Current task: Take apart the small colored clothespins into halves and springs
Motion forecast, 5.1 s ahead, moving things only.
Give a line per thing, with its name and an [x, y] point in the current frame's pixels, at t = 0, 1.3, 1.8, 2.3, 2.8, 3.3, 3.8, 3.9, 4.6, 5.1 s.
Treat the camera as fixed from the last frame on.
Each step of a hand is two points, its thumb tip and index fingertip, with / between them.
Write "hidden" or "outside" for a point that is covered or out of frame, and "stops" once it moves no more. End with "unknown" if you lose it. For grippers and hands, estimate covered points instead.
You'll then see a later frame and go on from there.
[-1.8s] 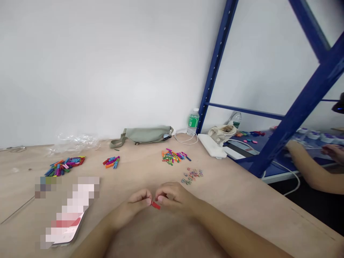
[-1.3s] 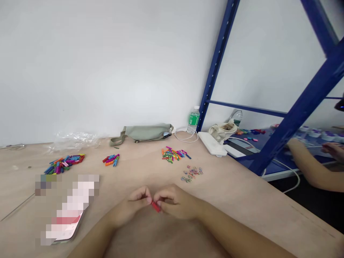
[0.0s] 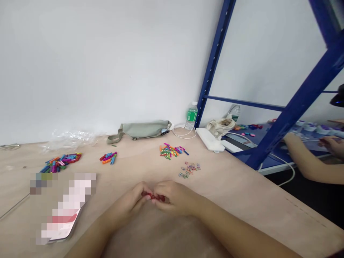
red clothespin half: [153, 196] [151, 198] [152, 198] [152, 197] [154, 205] [156, 200] [156, 211] [156, 211] [147, 186] [146, 188]
left hand: [149, 195]/[153, 196] [147, 201]/[150, 201] [149, 200]/[154, 201] [150, 197]/[150, 203] [146, 202]/[149, 208] [146, 203]/[153, 206] [150, 202]/[150, 212] [150, 204]/[149, 215] [143, 184]/[142, 193] [142, 182]/[140, 195]
right hand: [156, 200]/[160, 203] [154, 202]/[153, 201] [155, 202]/[155, 202] [152, 200]/[155, 204] [153, 200]/[158, 207] [156, 203]/[160, 209] [156, 206]/[160, 214] [157, 207]/[162, 216] [175, 172]/[178, 175] [156, 185]/[155, 179]

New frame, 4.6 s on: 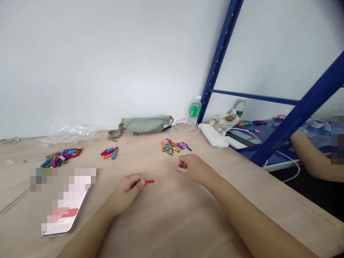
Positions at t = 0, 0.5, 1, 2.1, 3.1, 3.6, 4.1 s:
red clothespin half: [149, 182] [148, 184] [165, 150] hidden hidden hidden hidden
blue clothespin half: hidden hidden hidden [139, 162] [152, 180] [152, 184] [153, 186]
blue clothespin half: hidden hidden hidden [136, 162] [151, 182] [150, 186] [148, 190]
left hand: [145, 180]/[144, 189] [144, 178]/[141, 191] [137, 175]/[137, 181] [134, 161]/[133, 153] [151, 178]/[155, 182] [151, 180]/[154, 182] [152, 181]/[154, 182]
right hand: [178, 168]/[181, 170] [159, 181]/[157, 175] [167, 153]/[166, 150] [157, 175]/[159, 171] [151, 187]/[157, 197] [151, 191]/[157, 198] [153, 191]/[153, 197]

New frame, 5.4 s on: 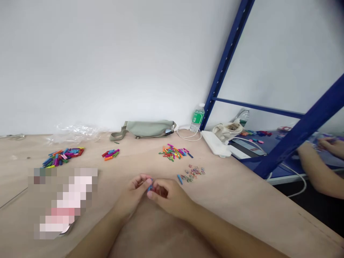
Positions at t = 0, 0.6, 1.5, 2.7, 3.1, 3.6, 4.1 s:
blue clothespin half: [180, 179] [180, 179] [180, 179] [153, 184] [164, 157] hidden hidden
blue clothespin half: [150, 188] [145, 186] [149, 187] [152, 184] [164, 157] hidden hidden
left hand: [151, 179]/[153, 180] [147, 175]/[150, 176] [151, 178]/[153, 180] [152, 181]/[153, 180] [143, 173]/[145, 171] [114, 167]/[116, 156] unknown
right hand: [152, 189]/[157, 195] [155, 183]/[159, 193] [156, 184]/[158, 196] [157, 184]/[156, 186] [166, 160]/[165, 159] [158, 189]/[151, 187] [160, 182]/[157, 180]

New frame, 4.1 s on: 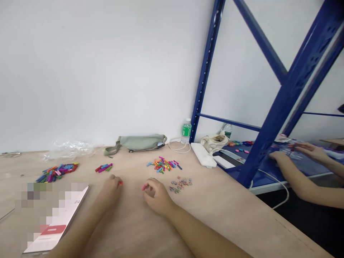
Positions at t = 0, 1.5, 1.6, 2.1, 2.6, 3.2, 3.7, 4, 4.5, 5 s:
orange clothespin half: hidden [133, 203] [134, 203] [153, 167] hidden hidden hidden hidden hidden hidden
orange clothespin half: hidden [132, 192] [131, 191] [129, 191] [136, 200] [140, 212] [138, 217] [133, 191] [139, 195] [152, 170]
small metal spring: hidden hidden hidden [130, 184] [138, 194] [139, 205] [142, 206] hidden hidden hidden
right hand: [148, 192]/[144, 191] [135, 207]/[137, 210] [136, 207]/[139, 210] [153, 169]/[157, 176] [138, 200]/[137, 206] [142, 207]/[143, 215] [144, 203]/[145, 210] [164, 186]/[169, 191] [144, 202]/[143, 187] [152, 174]/[151, 173]

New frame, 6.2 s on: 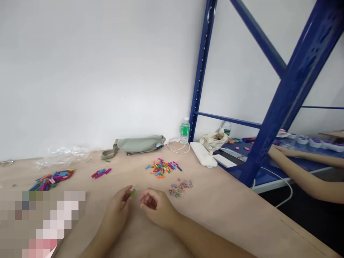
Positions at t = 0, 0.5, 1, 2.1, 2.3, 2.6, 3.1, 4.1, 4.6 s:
green clothespin half: [133, 193] [135, 196] [139, 199] [137, 203] [137, 204] [137, 206] [147, 196] hidden hidden
green clothespin half: [132, 193] [134, 197] [138, 200] [136, 205] [135, 205] [134, 206] [131, 200] [132, 209] [134, 221]
small metal spring: hidden hidden hidden hidden hidden hidden hidden [135, 204] [137, 217]
left hand: [128, 196]/[132, 185] [138, 201]/[141, 191] [139, 203]/[144, 200] [138, 199]/[142, 211] [138, 199]/[141, 211] [135, 198]/[138, 205] [130, 193]/[133, 194] [134, 200]/[137, 201] [136, 213]/[137, 212]
right hand: [143, 205]/[141, 202] [140, 208]/[142, 207] [141, 207]/[144, 211] [140, 211]/[141, 218] [140, 209]/[142, 219] [140, 212]/[144, 219] [148, 200]/[154, 204] [138, 205]/[137, 214] [141, 219]/[142, 226]

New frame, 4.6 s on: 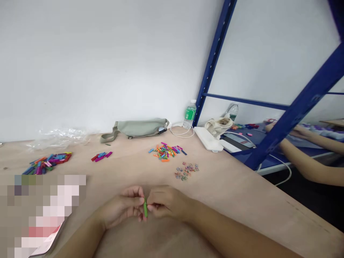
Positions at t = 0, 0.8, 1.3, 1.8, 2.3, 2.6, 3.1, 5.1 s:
green clothespin half: [145, 209] [144, 213] [147, 201] [150, 198] [146, 193] [141, 184] [144, 187] hidden
small metal spring: [146, 202] [145, 206] [148, 203] [150, 200] [152, 198] hidden hidden hidden
left hand: [145, 199]/[145, 198] [145, 202]/[147, 202] [146, 195]/[149, 195] [147, 197]/[151, 196] [143, 187]/[143, 189] [138, 178]/[141, 178] [142, 186]/[146, 182] unknown
right hand: [150, 205]/[151, 211] [151, 210]/[150, 212] [152, 199]/[152, 204] [153, 201]/[156, 203] [155, 201]/[156, 202] [174, 178]/[181, 184] [148, 192]/[146, 192] [151, 178]/[150, 178]

